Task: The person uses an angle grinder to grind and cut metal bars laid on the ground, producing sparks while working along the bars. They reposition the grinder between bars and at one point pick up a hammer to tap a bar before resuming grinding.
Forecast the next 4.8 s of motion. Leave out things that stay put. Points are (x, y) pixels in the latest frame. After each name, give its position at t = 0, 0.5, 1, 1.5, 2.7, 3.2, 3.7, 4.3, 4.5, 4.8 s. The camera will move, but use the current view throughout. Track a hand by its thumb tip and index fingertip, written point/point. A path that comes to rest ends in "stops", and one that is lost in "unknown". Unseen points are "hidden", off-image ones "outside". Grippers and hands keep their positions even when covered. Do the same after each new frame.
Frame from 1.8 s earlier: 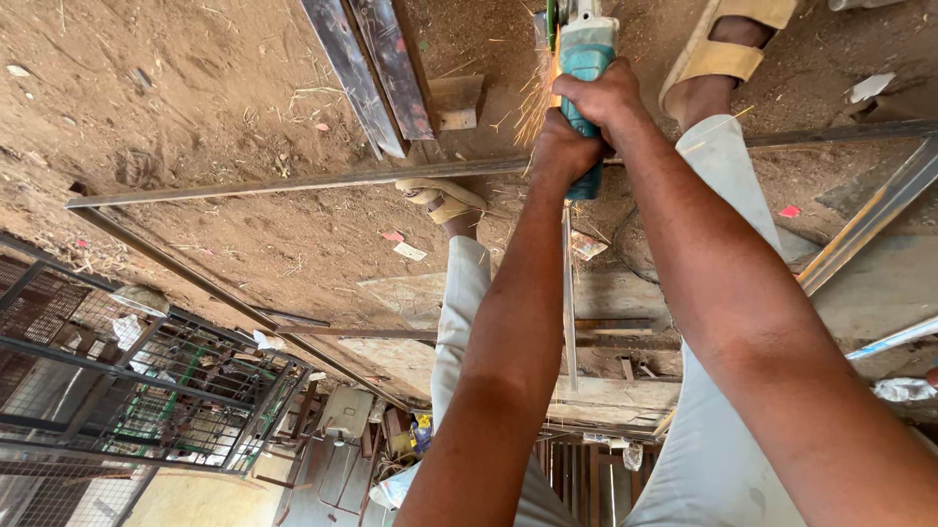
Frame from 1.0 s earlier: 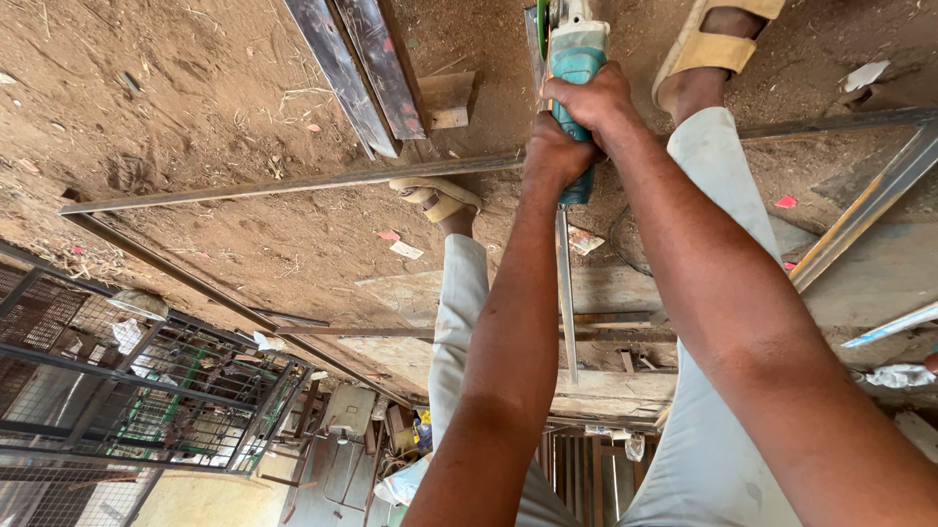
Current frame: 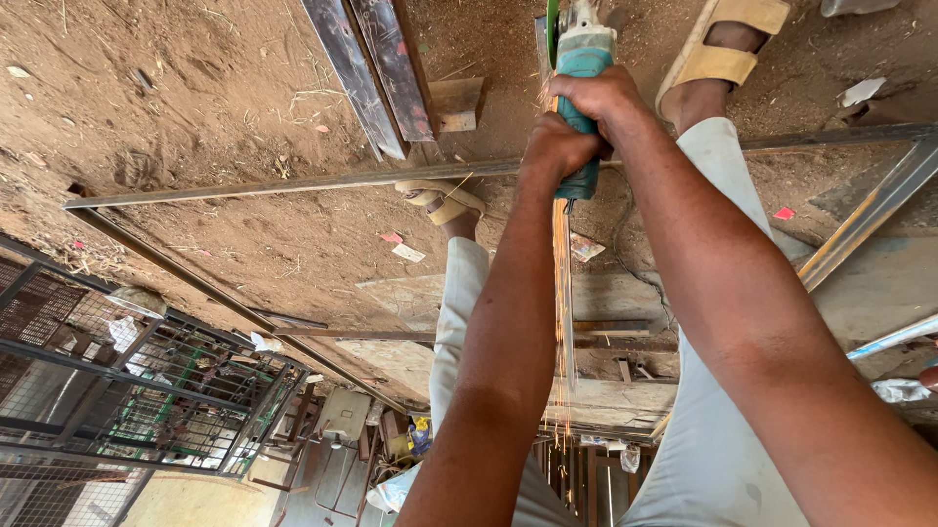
teal angle grinder with green disc: (582, 73) (576, 77) (574, 114) (601, 96) (644, 66) (629, 64) (610, 64) (610, 76) (612, 67) (608, 68)
left hand: (624, 146)/(585, 139) (620, 148)/(574, 131) (616, 181)/(556, 148) (643, 167)/(578, 139) (695, 126)/(618, 93) (683, 120)/(605, 81) (663, 122)/(589, 92) (662, 140)/(590, 105) (667, 124)/(596, 91) (658, 125)/(589, 95)
right hand: (527, 75)/(564, 81) (524, 79)/(565, 81) (526, 116)/(579, 96) (550, 103)/(596, 75) (588, 64)/(638, 16) (572, 54)/(619, 11) (555, 62)/(611, 24) (554, 73)/(592, 43) (555, 65)/(585, 41) (554, 66)/(595, 39)

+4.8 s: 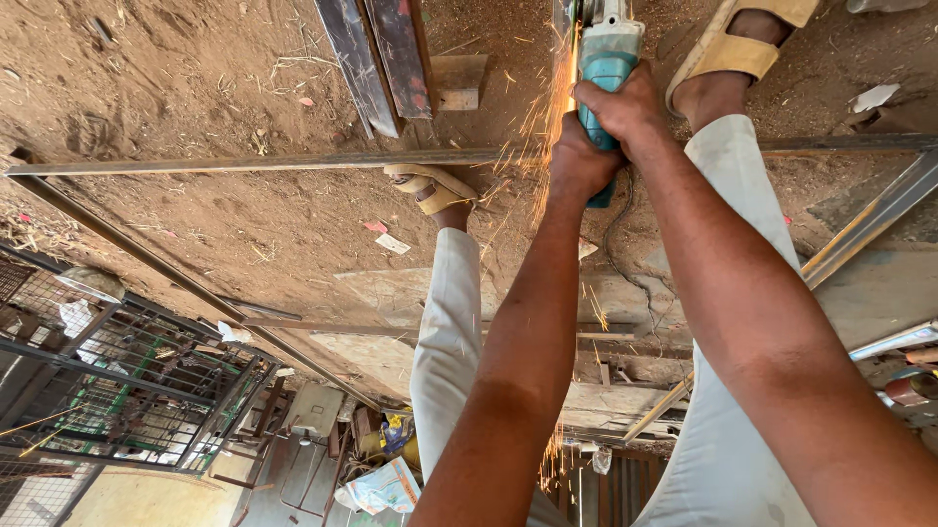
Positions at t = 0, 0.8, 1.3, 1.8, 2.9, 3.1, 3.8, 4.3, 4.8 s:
left hand: (653, 134)/(585, 99) (655, 142)/(596, 109) (649, 144)/(580, 110) (642, 148)/(576, 112) (645, 136)/(579, 107) (645, 137)/(584, 110) (645, 138)/(579, 110) (652, 143)/(581, 109) (651, 150)/(583, 120)
right hand: (553, 67)/(595, 43) (549, 71)/(600, 39) (546, 77)/(594, 48) (542, 71)/(590, 45) (542, 70)/(586, 49) (541, 70)/(578, 58) (551, 72)/(593, 46) (557, 77)/(608, 43) (551, 83)/(600, 54)

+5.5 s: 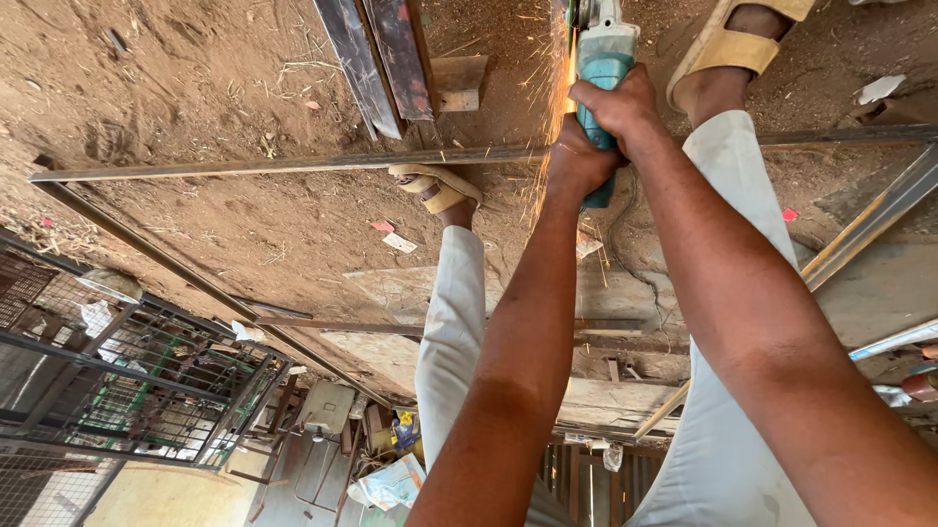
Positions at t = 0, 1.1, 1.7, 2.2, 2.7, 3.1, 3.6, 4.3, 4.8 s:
teal angle grinder with green disc: (604, 73) (599, 87) (603, 72) (604, 63) (602, 63) (601, 72) (596, 57) (596, 56) (605, 140)
left hand: (654, 142)/(586, 112) (652, 150)/(582, 123) (649, 139)/(588, 112) (652, 136)/(588, 113) (648, 139)/(582, 118) (645, 148)/(593, 132) (639, 135)/(599, 125) (634, 136)/(588, 123) (654, 208)/(580, 157)
right hand: (550, 68)/(598, 49) (548, 80)/(587, 72) (545, 64)/(580, 59) (547, 64)/(575, 65) (548, 69)/(578, 73) (547, 77)/(573, 86) (533, 56)/(560, 70) (530, 61)/(562, 77) (555, 144)/(593, 100)

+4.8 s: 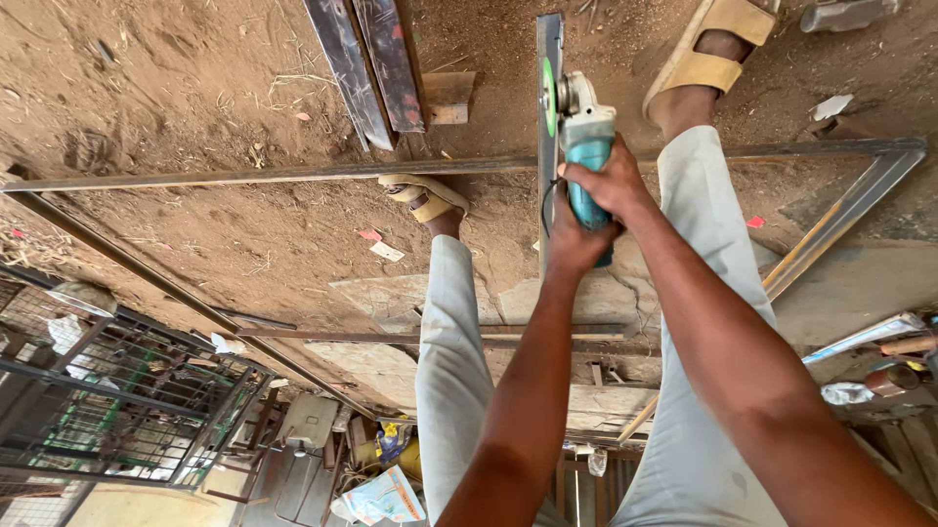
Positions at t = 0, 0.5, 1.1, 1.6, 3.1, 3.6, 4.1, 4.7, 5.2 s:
teal angle grinder with green disc: (586, 149) (633, 158) (673, 157) (798, 119) (828, 149) (798, 155) (792, 169) (784, 154) (786, 143)
long steel angle bar: (547, 161) (547, 161) (547, 161) (547, 161) (562, 239) (586, 222) (565, 241) (575, 244) (582, 245)
left hand: (633, 214)/(562, 166) (667, 249)/(640, 206) (692, 265)/(663, 214) (805, 251)/(737, 188) (579, 187)/(541, 181) (607, 204)/(584, 200) (570, 242)/(562, 240) (589, 245)/(568, 243) (595, 250)/(576, 244)
right hand: (538, 153)/(574, 111) (597, 161)/(605, 137) (644, 171)/(640, 143) (777, 151)/(748, 120) (816, 179)/(805, 141) (787, 188)/(778, 147) (776, 200)/(773, 152) (777, 187)/(785, 151) (780, 165)/(784, 138)

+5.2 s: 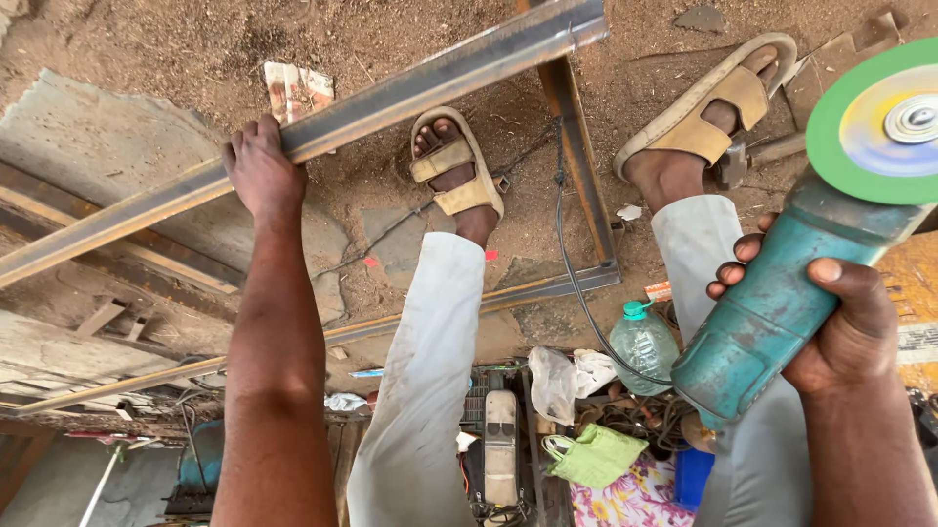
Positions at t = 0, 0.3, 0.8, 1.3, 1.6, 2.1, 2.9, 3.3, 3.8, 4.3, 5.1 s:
teal angle grinder with green disc: (813, 249) (804, 242) (795, 212) outside outside outside outside outside outside outside outside
long steel angle bar: (300, 142) (302, 132) (445, 153) (445, 153) (445, 153) (445, 153) (445, 153) (445, 153) (445, 153) hidden hidden
left hand: (291, 163)/(271, 131) (302, 152)/(267, 108) (680, 386)/(678, 285) outside outside (690, 359)/(669, 326) outside/(831, 1) outside outside outside outside
right hand: (818, 268)/(771, 238) (794, 267)/(758, 232) (791, 261)/(741, 187) outside outside outside outside outside outside outside outside

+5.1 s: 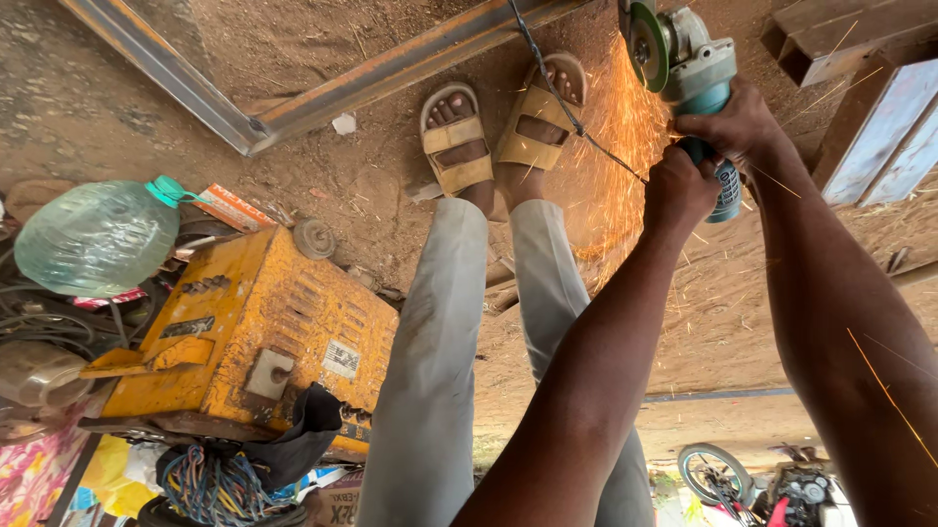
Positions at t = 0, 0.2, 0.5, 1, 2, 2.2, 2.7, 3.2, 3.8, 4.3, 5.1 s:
left hand: (713, 157)/(683, 159) (712, 157)/(684, 159) (708, 148)/(679, 152) (704, 156)/(679, 158) (702, 172)/(681, 173) (702, 162)/(681, 162) (698, 156)/(679, 162) (695, 157)/(676, 161) (696, 162)/(677, 165) (695, 160)/(675, 158) (694, 153)/(676, 160)

